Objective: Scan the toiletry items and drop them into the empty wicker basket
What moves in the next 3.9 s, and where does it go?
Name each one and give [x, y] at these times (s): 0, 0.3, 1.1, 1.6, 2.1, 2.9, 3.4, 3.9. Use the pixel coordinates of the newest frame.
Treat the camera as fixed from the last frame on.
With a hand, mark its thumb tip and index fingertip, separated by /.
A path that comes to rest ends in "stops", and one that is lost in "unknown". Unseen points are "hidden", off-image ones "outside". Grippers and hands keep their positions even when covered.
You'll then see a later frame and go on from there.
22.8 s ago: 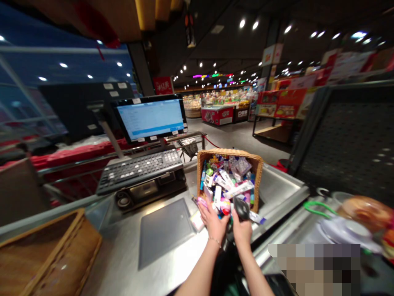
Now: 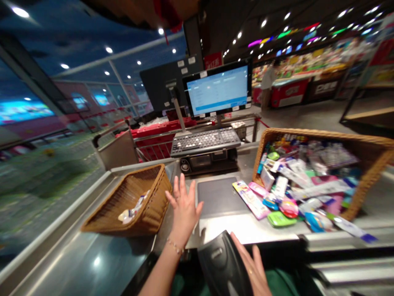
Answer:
black handheld barcode scanner: [224, 266] [227, 264] [236, 258] [238, 258] [243, 256] [259, 254] [261, 254] [264, 254]
left hand: [198, 201]/[195, 181] [199, 200]/[195, 181] [205, 200]/[202, 181] [213, 199]/[210, 180] [224, 205]/[221, 184] [244, 211]/[239, 190] [251, 215]/[246, 197] [256, 214]/[255, 206]
right hand: [230, 263]/[218, 245] [232, 263]/[222, 246] [243, 240]/[242, 219] [245, 240]/[241, 221] [251, 243]/[248, 219] [262, 263]/[267, 232] [266, 263]/[271, 234] [267, 262]/[273, 232]

